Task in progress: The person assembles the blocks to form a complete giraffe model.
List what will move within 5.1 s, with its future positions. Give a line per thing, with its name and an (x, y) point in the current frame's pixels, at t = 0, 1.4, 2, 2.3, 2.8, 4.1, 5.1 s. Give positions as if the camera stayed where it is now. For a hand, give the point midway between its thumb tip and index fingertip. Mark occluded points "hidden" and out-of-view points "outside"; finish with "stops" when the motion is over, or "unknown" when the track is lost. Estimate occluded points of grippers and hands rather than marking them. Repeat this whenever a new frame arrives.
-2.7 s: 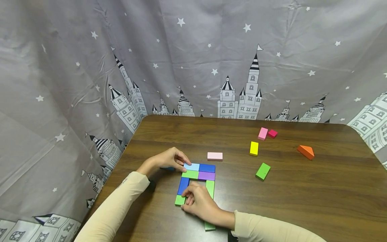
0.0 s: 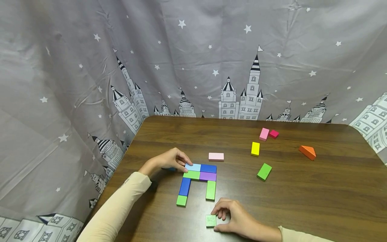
light green square block: (211, 221) (210, 205) stops
left hand: (183, 168) (183, 168) (183, 168) (183, 168) (183, 168) (174, 161) (160, 164)
right hand: (205, 221) (205, 207) (205, 207) (205, 207) (205, 189) (204, 183) (204, 183)

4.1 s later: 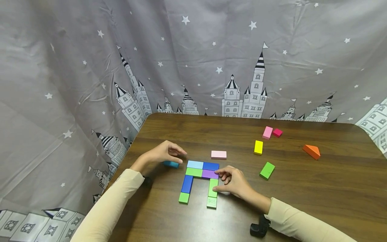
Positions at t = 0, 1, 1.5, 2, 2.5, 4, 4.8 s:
teal rectangular block: (172, 163) (172, 163) (172, 163) (175, 165) (177, 166) (179, 169) (178, 170)
left hand: (177, 158) (163, 162) (163, 163) (165, 166) (167, 168) (173, 164) (184, 167)

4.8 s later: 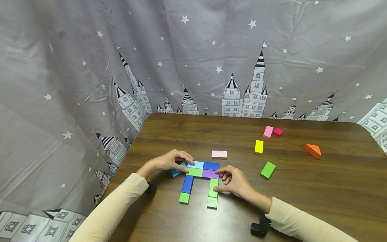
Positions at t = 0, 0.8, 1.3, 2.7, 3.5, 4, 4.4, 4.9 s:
pale pink rectangular block: (219, 155) (219, 155) (219, 155) (220, 155) (229, 162) (229, 162) (229, 162) (227, 165)
right hand: (207, 181) (207, 181) (213, 168) (219, 155) (226, 159) (223, 162) (222, 165) (221, 167)

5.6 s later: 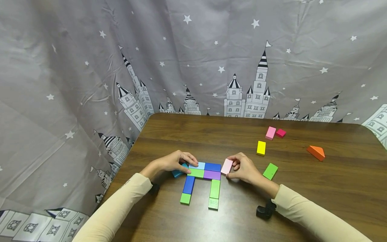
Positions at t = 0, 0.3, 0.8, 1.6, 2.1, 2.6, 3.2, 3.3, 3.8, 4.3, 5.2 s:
green rectangular block: (271, 171) (271, 171) (271, 171) (271, 171) (270, 171) (270, 170) (267, 166) (266, 164) (251, 154) (238, 150) (233, 151)
right hand: (220, 168) (220, 168) (231, 155) (264, 162) (264, 169) (263, 172) (260, 167) (258, 164) (243, 154) (231, 150) (226, 151)

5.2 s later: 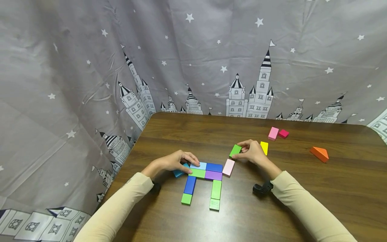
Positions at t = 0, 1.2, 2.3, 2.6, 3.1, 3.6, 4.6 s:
yellow rectangular block: (264, 147) (264, 147) (264, 147) (264, 147) (264, 147) (264, 148) (255, 143)
right hand: (228, 151) (227, 153) (237, 142) (248, 141) (253, 146) (254, 148) (247, 143)

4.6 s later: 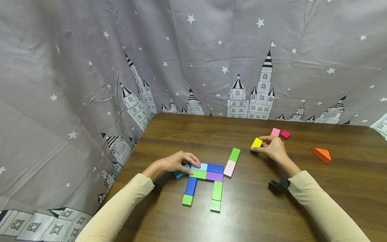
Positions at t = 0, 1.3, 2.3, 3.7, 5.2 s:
yellow rectangular block: (256, 144) (242, 142) (240, 142) stops
right hand: (249, 144) (234, 141) (232, 141) (242, 133) (265, 134)

